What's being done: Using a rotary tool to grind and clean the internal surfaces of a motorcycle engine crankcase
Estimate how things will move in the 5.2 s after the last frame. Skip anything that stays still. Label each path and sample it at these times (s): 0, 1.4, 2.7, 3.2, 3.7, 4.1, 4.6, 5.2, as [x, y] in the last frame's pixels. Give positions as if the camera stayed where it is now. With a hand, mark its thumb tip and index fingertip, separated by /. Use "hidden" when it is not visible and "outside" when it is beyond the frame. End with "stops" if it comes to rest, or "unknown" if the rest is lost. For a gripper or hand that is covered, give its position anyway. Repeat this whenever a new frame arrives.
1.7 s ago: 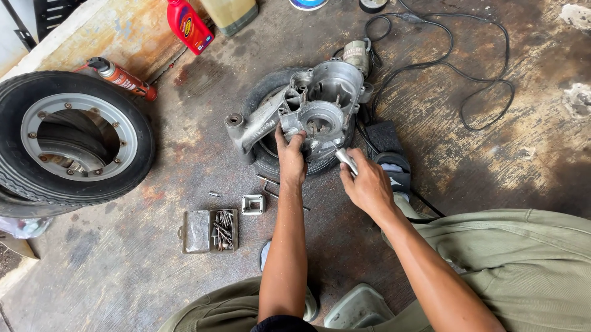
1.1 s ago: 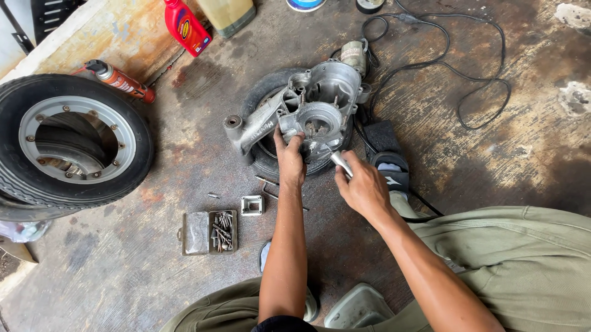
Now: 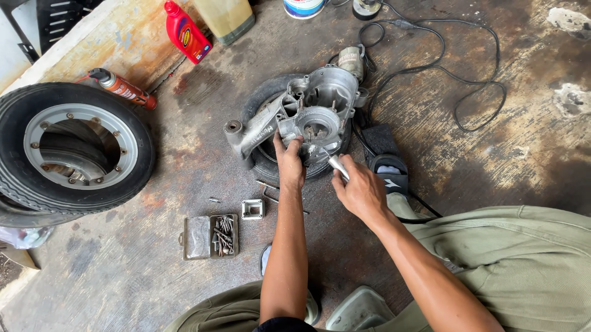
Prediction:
silver rotary tool handpiece with flexible shaft: [341, 168] [351, 167] hidden [400, 106] [526, 47] [364, 190] [345, 185] [341, 178]
left hand: [301, 138]/[279, 127] [299, 138]/[277, 129] [298, 142]/[285, 139] [292, 140]/[279, 143] [293, 133]/[280, 139] stops

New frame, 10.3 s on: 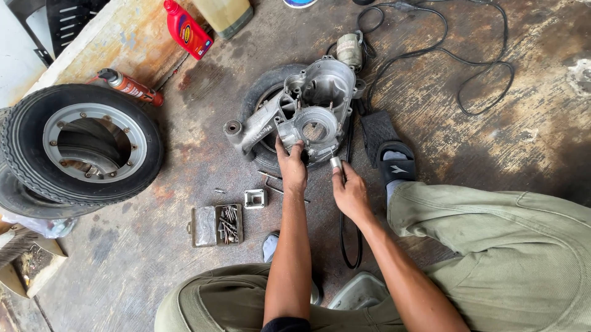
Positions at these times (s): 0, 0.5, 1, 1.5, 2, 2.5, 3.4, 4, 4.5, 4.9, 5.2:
silver aluminium engine crankcase: [306, 110] [305, 110] [306, 109] [306, 110] [305, 109] [306, 108] [307, 110] [306, 109] [307, 109] [297, 102] [293, 100]
silver rotary tool handpiece with flexible shaft: [338, 170] [338, 171] [339, 169] [332, 172] [332, 172] [332, 172] [336, 170] [332, 172] [331, 173] [344, 166] [342, 158]
left hand: [305, 142]/[283, 133] [304, 142]/[282, 134] [305, 141]/[282, 132] [304, 142]/[282, 134] [304, 143]/[282, 134] [304, 142]/[282, 134] [306, 141]/[283, 133] [306, 141]/[283, 132] [305, 140]/[283, 132] [282, 121]/[268, 121] [274, 110]/[265, 112]
right hand: [335, 174]/[334, 166] [335, 172]/[335, 165] [335, 173]/[336, 166] [331, 174]/[330, 167] [329, 175]/[329, 167] [331, 174]/[331, 167] [334, 172]/[335, 165] [332, 174]/[332, 166] [330, 174]/[330, 166] [344, 168]/[340, 161] [340, 163]/[337, 157]

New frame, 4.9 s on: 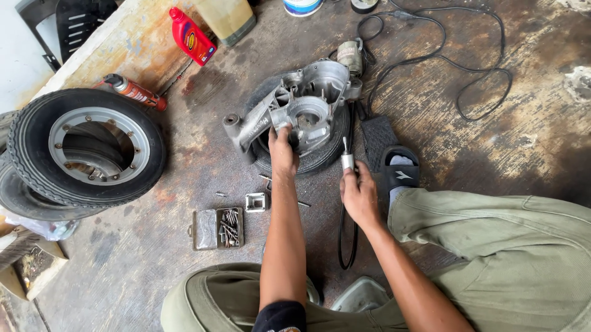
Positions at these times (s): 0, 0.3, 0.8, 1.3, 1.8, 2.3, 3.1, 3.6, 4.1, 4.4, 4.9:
silver aluminium engine crankcase: [302, 106] [298, 104] [299, 104] [295, 104] [297, 104] [297, 105] [286, 89] stops
silver rotary tool handpiece with flexible shaft: [348, 169] [347, 161] [334, 158] [331, 159] [336, 156] [336, 157] [324, 116] stops
left hand: [287, 124]/[274, 124] [280, 114]/[271, 115] [280, 111]/[273, 115] [274, 110]/[269, 108] [285, 116]/[287, 117] [290, 122]/[286, 116] [276, 90]/[269, 87] [287, 92]/[271, 87] [296, 92]/[271, 93] [307, 95]/[268, 92] [304, 94]/[267, 87]
right hand: [348, 171]/[344, 164] [345, 166]/[341, 160] [330, 162]/[329, 155] [328, 162]/[327, 155] [333, 159]/[331, 154] [333, 159]/[331, 155] [322, 115]/[319, 114] [320, 116]/[318, 111] [318, 120]/[316, 114] [319, 119]/[317, 114] [317, 115]/[313, 113]

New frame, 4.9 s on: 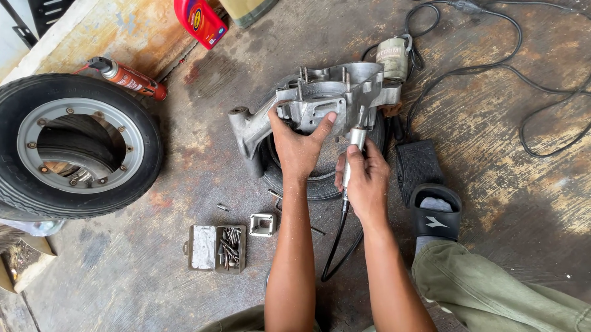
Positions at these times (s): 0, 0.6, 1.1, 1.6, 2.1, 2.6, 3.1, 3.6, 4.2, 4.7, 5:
silver aluminium engine crankcase: [318, 103] [315, 102] [313, 100] [312, 101] [319, 115] [317, 130] [319, 140] [291, 151] [303, 149] [299, 154] [299, 153]
silver rotary tool handpiece with flexible shaft: [356, 147] [347, 137] [344, 135] [353, 132] [377, 113] [376, 143] [378, 158] [372, 177] stops
left hand: [337, 118]/[288, 102] [326, 107]/[284, 88] [323, 104]/[283, 86] [323, 104]/[282, 84] [321, 133]/[294, 117] [281, 170]/[302, 149] [286, 156]/[307, 148] [308, 117]/[302, 136] [308, 112]/[294, 125] [312, 138]/[305, 135] [321, 136]/[301, 134]
right hand: [353, 148]/[346, 140] [344, 137]/[337, 131] [343, 137]/[338, 125] [352, 130]/[349, 118] [354, 111]/[374, 100] [350, 149]/[370, 133] [350, 157]/[369, 144] [349, 171]/[363, 172] [348, 172]/[359, 175] [352, 167]/[363, 169] [353, 166]/[364, 167]

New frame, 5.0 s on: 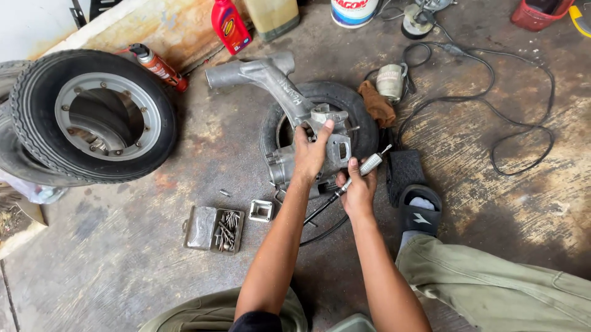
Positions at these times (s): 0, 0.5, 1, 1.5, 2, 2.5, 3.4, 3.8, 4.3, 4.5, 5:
silver aluminium engine crankcase: [309, 138] [311, 134] [317, 126] [339, 127] [346, 128] [318, 129] [315, 129] [313, 135] [318, 130] stops
silver rotary tool handpiece with flexible shaft: [368, 166] [409, 131] [375, 109] [393, 111] [417, 136] [383, 155] [383, 145] [397, 142] [386, 142] stops
left hand: [333, 122]/[313, 124] [340, 123]/[312, 123] [339, 124]/[328, 125] [365, 155]/[348, 148] [353, 128]/[349, 147] [338, 130]/[329, 147] [336, 170]/[316, 135] [340, 170]/[314, 140] [336, 161]/[333, 158] [343, 159]/[341, 157] [347, 168]/[315, 124]
right hand: [354, 157]/[363, 160] [376, 122]/[390, 126] [354, 120]/[372, 105] [372, 114]/[385, 112] [389, 131]/[402, 134] [364, 144]/[376, 150] [364, 137]/[373, 143] [382, 135]/[389, 139] [366, 143]/[376, 141] stops

